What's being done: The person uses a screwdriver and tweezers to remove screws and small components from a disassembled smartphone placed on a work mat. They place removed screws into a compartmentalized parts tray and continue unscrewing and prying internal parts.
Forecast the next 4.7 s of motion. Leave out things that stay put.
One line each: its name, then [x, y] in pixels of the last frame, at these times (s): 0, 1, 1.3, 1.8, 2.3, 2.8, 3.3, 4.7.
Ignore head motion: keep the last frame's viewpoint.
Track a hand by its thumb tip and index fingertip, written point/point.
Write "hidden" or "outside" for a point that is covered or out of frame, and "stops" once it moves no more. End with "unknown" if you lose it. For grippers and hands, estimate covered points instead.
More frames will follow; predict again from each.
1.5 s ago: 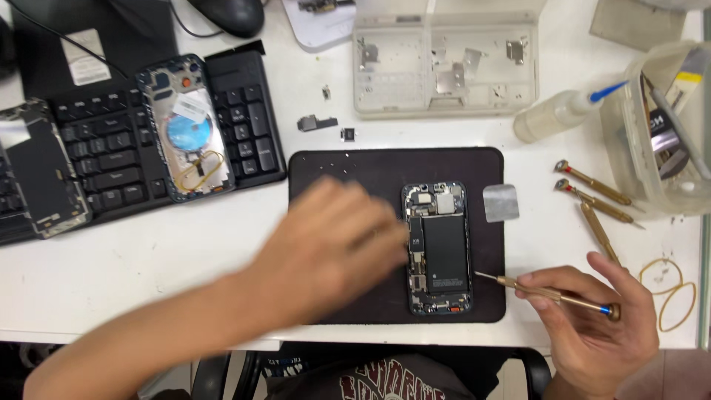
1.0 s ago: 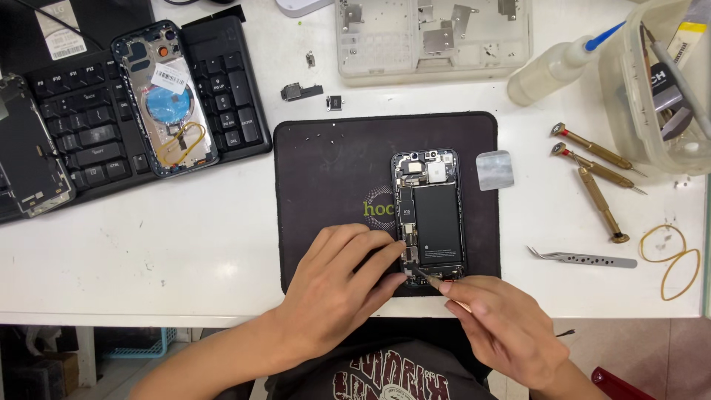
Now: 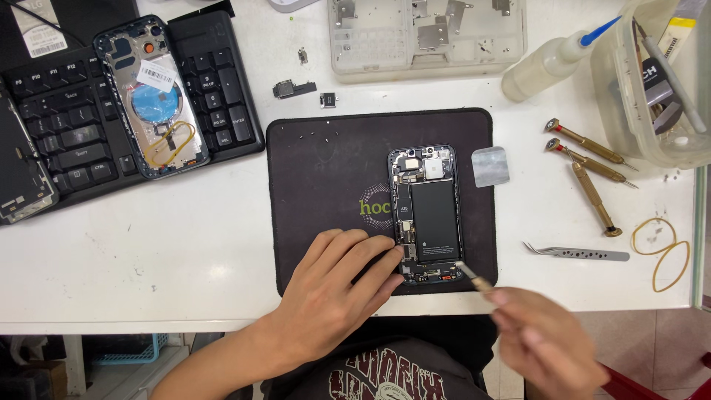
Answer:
opened smartphone with exposed battery: [425, 214] [425, 215] [428, 216] [431, 206] [426, 206] [425, 203] [434, 204] [394, 260]
brass screwdriver with blue band: [494, 298] [557, 283] [558, 283] [547, 297] [531, 227] [515, 211] [541, 215] [541, 215]
curved metal tweezers: [578, 253] [578, 253] [578, 253] [578, 253] [578, 253] [578, 253] [578, 253] [590, 245]
left hand: [397, 281]/[397, 252] [407, 262]/[399, 248] [405, 263]/[396, 253] [398, 278]/[388, 244] [409, 282]/[397, 252] [402, 278]/[386, 240] [378, 265]/[379, 242] [402, 307]/[389, 207]
right hand: [489, 315]/[523, 315] [546, 268]/[593, 253] [548, 271]/[593, 254] [536, 284]/[580, 272] [528, 245]/[519, 227] [516, 230]/[511, 209] [395, 277]/[479, 217] [583, 252]/[592, 230]

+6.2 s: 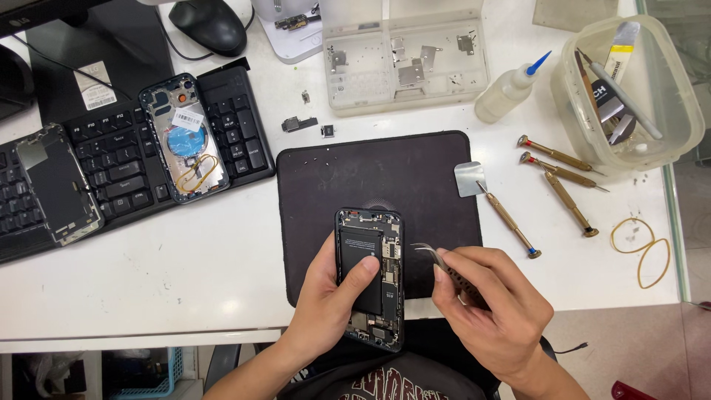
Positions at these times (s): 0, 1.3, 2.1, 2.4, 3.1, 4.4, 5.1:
opened smartphone with exposed battery: [370, 279] [369, 285] [370, 291] [365, 290] [310, 297] [336, 269] [339, 266]
curved metal tweezers: [452, 273] [470, 260] [455, 271] [448, 259] [411, 225] [404, 273] [400, 273]
small dark SIM card tray: hidden hidden hidden hidden [369, 245] [242, 242] [242, 242]
left hand: [372, 260]/[382, 238] [382, 267]/[380, 251] [389, 272]/[384, 259] [386, 271]/[381, 256] [315, 269]/[313, 254] [363, 274]/[356, 230] [360, 273]/[353, 228]
right hand: [436, 263]/[447, 245] [456, 257]/[459, 241] [413, 269]/[410, 257] [406, 267]/[407, 259] [378, 242]/[378, 245] [418, 281]/[406, 266] [414, 283]/[398, 269]

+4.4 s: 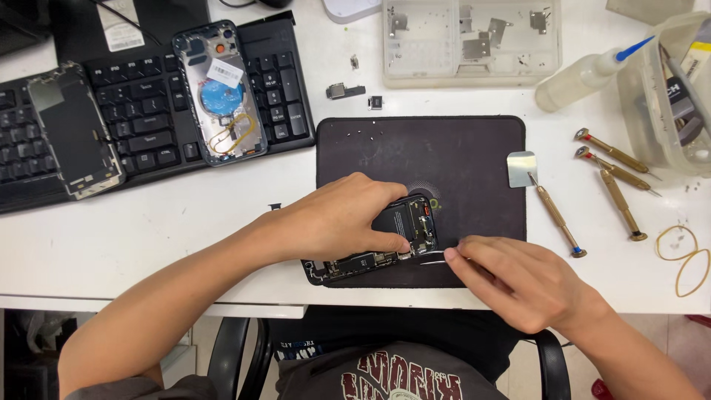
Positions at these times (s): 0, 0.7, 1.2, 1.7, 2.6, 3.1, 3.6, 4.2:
left hand: [411, 251]/[401, 203] [405, 249]/[394, 200] [407, 250]/[396, 195] [403, 248]/[395, 192] [407, 247]/[396, 190] [406, 247]/[395, 187] [405, 248]/[394, 194] [407, 247]/[394, 196]
right hand: [465, 265]/[457, 248] [459, 266]/[446, 250] stops

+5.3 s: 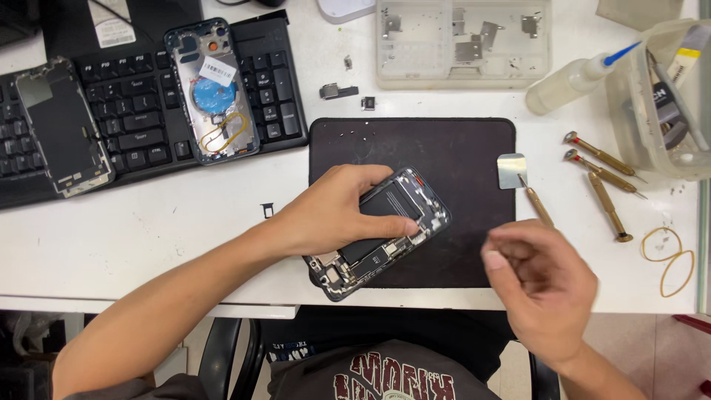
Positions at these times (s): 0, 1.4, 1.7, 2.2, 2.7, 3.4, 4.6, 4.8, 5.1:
opened smartphone with exposed battery: [377, 234] [402, 222] [401, 227] [404, 225] [403, 226] [403, 226] [397, 231] stops
curved metal tweezers: [513, 256] [504, 283] [478, 279] [469, 273] stops
left hand: [414, 232]/[403, 215] [433, 253]/[437, 185] [408, 269]/[435, 196] [413, 267]/[427, 205] [413, 268]/[428, 208] [412, 269]/[428, 209] [428, 271]/[428, 247] stops
right hand: [488, 250]/[492, 231] [492, 276]/[498, 249] [471, 281]/[473, 253] [467, 281]/[466, 255] [464, 280]/[463, 252] [464, 279]/[466, 251] [466, 276]/[465, 249] [465, 277]/[463, 249] [469, 283]/[466, 257]

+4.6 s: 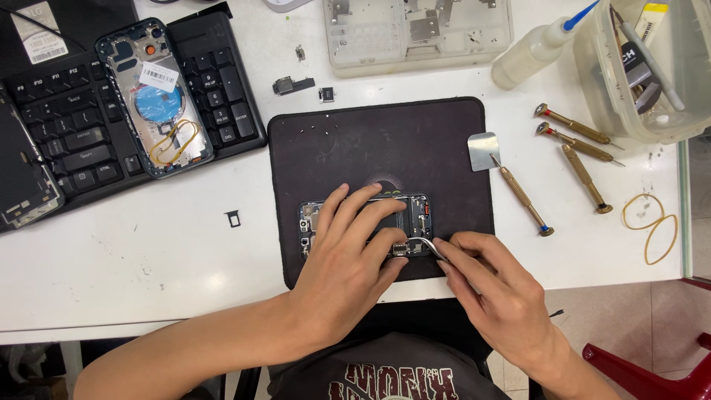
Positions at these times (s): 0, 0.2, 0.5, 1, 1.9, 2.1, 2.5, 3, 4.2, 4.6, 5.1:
left hand: [402, 265]/[400, 241] [401, 264]/[399, 240] [401, 263]/[399, 236] [393, 265]/[399, 223] [394, 265]/[398, 225] [394, 266]/[398, 226] [394, 265]/[396, 231] [387, 262]/[394, 240] [368, 257]/[373, 241] [374, 263]/[378, 240] [374, 273]/[370, 246]
right hand: [444, 266]/[439, 238] [443, 266]/[438, 239] [447, 272]/[440, 246] [447, 277]/[437, 251] [448, 276]/[436, 249] [446, 275]/[434, 249] [445, 276]/[434, 250] [445, 275]/[435, 252] [441, 267]/[440, 244] [439, 271]/[437, 249] [438, 272]/[436, 250]

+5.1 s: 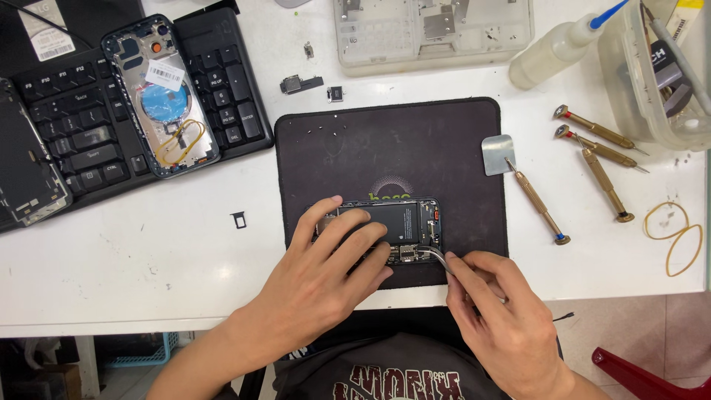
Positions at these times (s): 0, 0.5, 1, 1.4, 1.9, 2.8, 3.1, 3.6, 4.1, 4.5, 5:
left hand: [384, 278]/[381, 251] [392, 278]/[393, 251] [395, 275]/[396, 242] [397, 274]/[394, 242] [384, 263]/[391, 242] [413, 277]/[407, 244] [411, 280]/[406, 244] [412, 277]/[414, 252] stops

